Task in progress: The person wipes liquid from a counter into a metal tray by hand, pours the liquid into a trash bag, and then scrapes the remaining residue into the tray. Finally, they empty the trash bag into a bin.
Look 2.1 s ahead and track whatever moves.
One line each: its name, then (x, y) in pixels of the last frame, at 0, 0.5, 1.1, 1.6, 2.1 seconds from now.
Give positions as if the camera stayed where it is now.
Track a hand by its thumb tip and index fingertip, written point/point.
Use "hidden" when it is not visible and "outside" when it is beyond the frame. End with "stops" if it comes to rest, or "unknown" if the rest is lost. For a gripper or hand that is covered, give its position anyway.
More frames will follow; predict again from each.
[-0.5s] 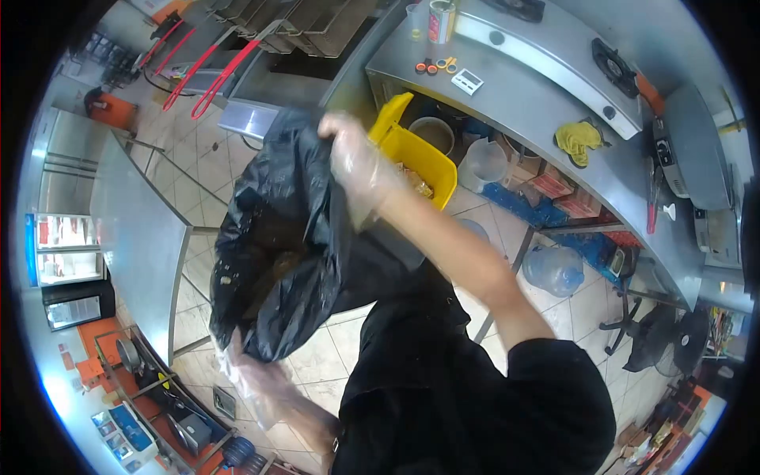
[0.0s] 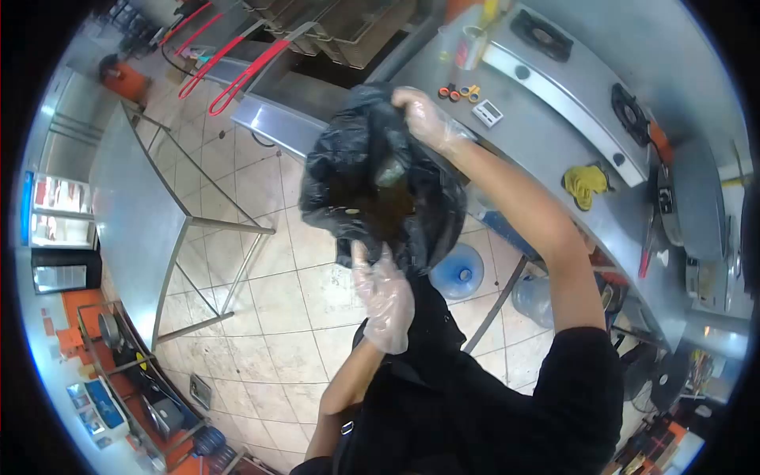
black trash bag: (382, 184) (401, 214) (398, 221) (405, 215) (408, 216)
left hand: (392, 266)/(387, 247) (404, 255)/(404, 244) (403, 257)/(403, 252) (411, 259)/(406, 261) (387, 232)/(380, 225)
right hand: (398, 103)/(392, 106) (419, 177)/(419, 178) (416, 197)/(411, 195) (435, 177)/(434, 177) (431, 197)/(440, 189)

